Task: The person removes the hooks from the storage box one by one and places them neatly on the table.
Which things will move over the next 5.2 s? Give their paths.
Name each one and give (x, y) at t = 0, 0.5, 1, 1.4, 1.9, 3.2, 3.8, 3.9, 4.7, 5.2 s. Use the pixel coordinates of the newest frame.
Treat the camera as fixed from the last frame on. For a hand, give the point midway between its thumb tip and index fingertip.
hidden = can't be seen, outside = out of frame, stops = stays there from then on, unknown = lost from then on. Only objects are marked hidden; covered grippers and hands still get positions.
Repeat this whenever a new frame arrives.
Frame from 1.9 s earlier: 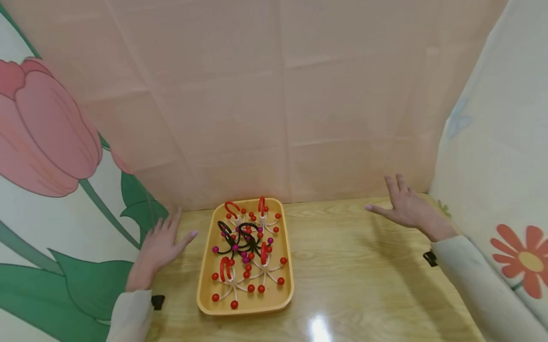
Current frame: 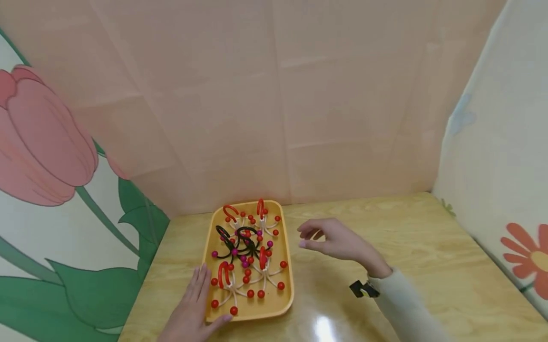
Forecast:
white multi-prong hanger with red hook and red ball tips: (265, 272) (265, 272) (265, 272) (265, 272) (265, 271) (265, 254) (286, 224) (292, 219) (321, 215) (319, 214)
right hand: (308, 240) (292, 254) (273, 260) (276, 258) (272, 260) (273, 243) (298, 213) (303, 209) (334, 203) (333, 203)

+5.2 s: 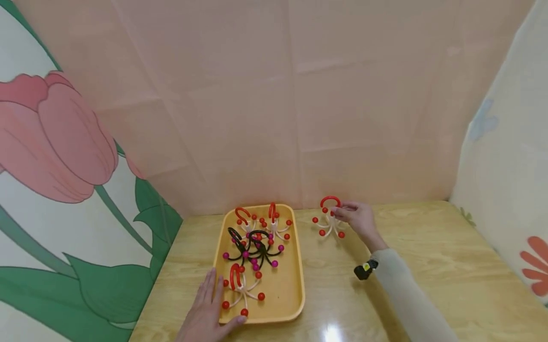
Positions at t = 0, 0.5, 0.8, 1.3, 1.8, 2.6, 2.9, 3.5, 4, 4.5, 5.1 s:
white multi-prong hanger with red hook and red ball tips: (241, 288) (241, 288) (241, 288) (241, 288) (241, 288) (241, 288) (241, 288) (241, 288) (243, 288) (242, 288) (245, 272)
right hand: (346, 208) (342, 208) (343, 209) (345, 209) (330, 224) (263, 253) (251, 263) (244, 272) (247, 277) (250, 276) (256, 260)

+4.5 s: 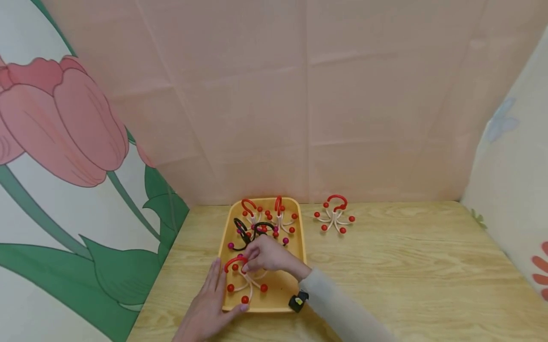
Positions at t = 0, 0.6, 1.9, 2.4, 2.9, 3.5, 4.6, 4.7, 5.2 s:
white multi-prong hanger with red hook and red ball tips: (246, 278) (249, 262) (320, 229) (347, 228) (365, 225) (375, 217) stops
right hand: (254, 267) (261, 251) (337, 217) (366, 215) (386, 212) (397, 205) (400, 202) (402, 201) (374, 202)

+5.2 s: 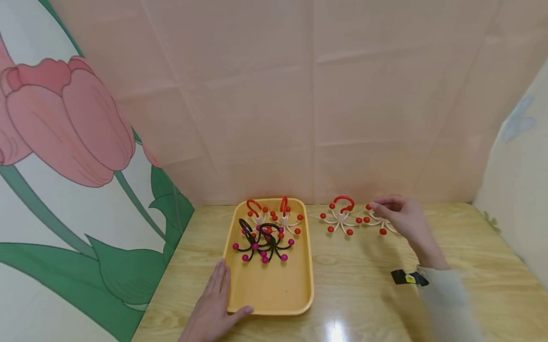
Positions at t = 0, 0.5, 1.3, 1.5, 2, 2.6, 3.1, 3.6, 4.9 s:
black multi-prong hanger with magenta ball tips: (272, 242) (272, 242) (272, 242) (272, 242) (272, 243) (275, 236) (273, 231) (290, 221) (370, 228)
right hand: (382, 204) (333, 214) (289, 231) (287, 230) (283, 229) (286, 222) (289, 215) (307, 204) (396, 212)

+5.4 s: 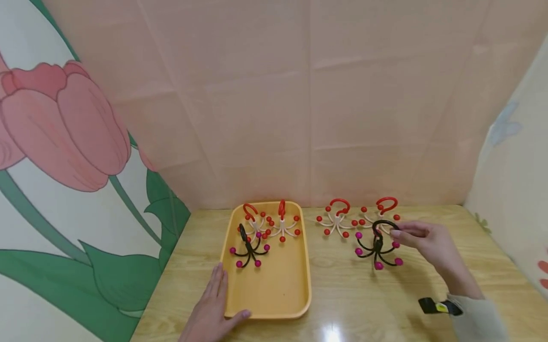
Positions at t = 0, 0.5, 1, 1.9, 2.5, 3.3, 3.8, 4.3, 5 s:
right hand: (404, 230) (401, 234) (402, 233) (388, 219) (303, 225) (261, 234) (256, 234) stops

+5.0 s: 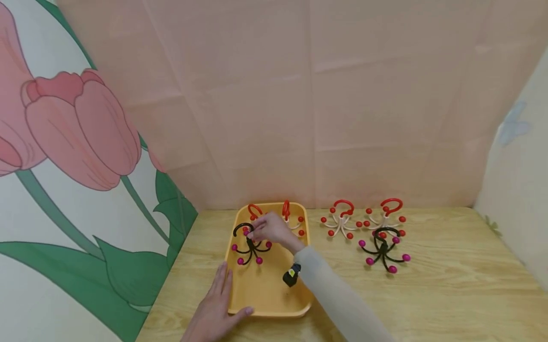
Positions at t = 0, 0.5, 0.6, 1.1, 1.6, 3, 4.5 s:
black multi-prong hanger with magenta ball tips: (251, 244) (254, 235) (258, 233) (287, 226) (315, 235) (338, 253) (337, 252)
right hand: (259, 233) (265, 223) (269, 222) (300, 215) (330, 224) (352, 243) (322, 212)

